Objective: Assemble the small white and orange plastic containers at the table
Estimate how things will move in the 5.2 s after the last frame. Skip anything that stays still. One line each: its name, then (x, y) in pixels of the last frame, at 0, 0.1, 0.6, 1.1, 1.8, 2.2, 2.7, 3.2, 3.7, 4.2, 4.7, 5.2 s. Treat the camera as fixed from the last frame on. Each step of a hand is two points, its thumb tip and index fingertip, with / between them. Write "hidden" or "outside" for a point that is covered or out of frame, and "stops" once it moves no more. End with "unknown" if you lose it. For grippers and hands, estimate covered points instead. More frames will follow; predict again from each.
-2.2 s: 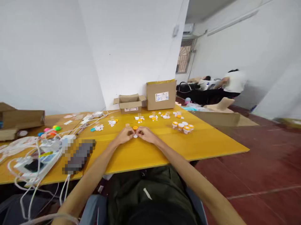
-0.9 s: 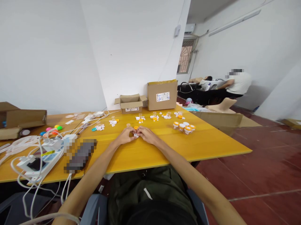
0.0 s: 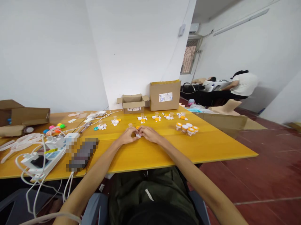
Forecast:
left hand: (139, 137)/(138, 136) (139, 138)/(138, 136) (139, 137)/(138, 136) (140, 137)/(139, 136) (139, 137)/(138, 136) (139, 137)/(138, 136) (139, 137)/(139, 136) (139, 137)/(139, 136) (139, 137)/(139, 135) (138, 137)/(139, 136) (131, 129)/(134, 128) (128, 127)/(130, 128)
right hand: (139, 135)/(139, 137) (139, 135)/(139, 137) (139, 135)/(140, 137) (139, 135)/(139, 137) (139, 135)/(140, 137) (140, 135)/(140, 137) (140, 136)/(137, 136) (141, 136)/(138, 137) (142, 135)/(138, 136) (144, 132)/(141, 132) (143, 132)/(137, 130) (143, 131)/(141, 130)

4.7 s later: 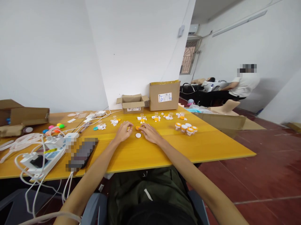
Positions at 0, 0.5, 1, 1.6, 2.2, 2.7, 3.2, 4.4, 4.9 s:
left hand: (131, 129)/(133, 128) (128, 127)/(130, 128) (137, 135)/(138, 134) (138, 138)/(138, 134) (139, 137)/(138, 131) stops

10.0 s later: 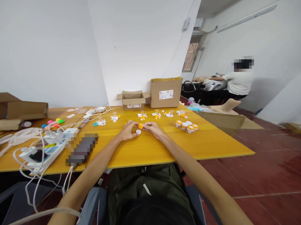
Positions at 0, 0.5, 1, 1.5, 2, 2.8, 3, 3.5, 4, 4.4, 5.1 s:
left hand: (139, 134)/(140, 126) (139, 135)/(140, 127) (138, 134)/(140, 126) (136, 127)/(136, 126) (133, 123)/(129, 128) (133, 123)/(127, 127) (131, 122)/(128, 126) (129, 123)/(131, 126) (131, 120)/(131, 126) (132, 121)/(129, 128) (135, 126)/(137, 126)
right hand: (141, 126)/(141, 127) (142, 125)/(142, 127) (142, 126)/(142, 127) (141, 126)/(142, 127) (142, 126)/(142, 127) (142, 126)/(142, 127) (142, 126)/(142, 127) (141, 126)/(142, 127) (142, 126)/(142, 128) (141, 126)/(141, 128) (138, 130)/(137, 132)

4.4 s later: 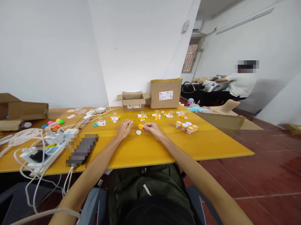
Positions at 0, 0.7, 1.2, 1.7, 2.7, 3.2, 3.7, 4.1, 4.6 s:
left hand: (133, 121)/(129, 128) (135, 126)/(138, 127) (136, 129)/(139, 130) (136, 130)/(139, 130) (138, 134)/(140, 130) stops
right hand: (141, 126)/(142, 128) (138, 131)/(138, 132) (138, 132)/(137, 134) (138, 132)/(137, 133) stops

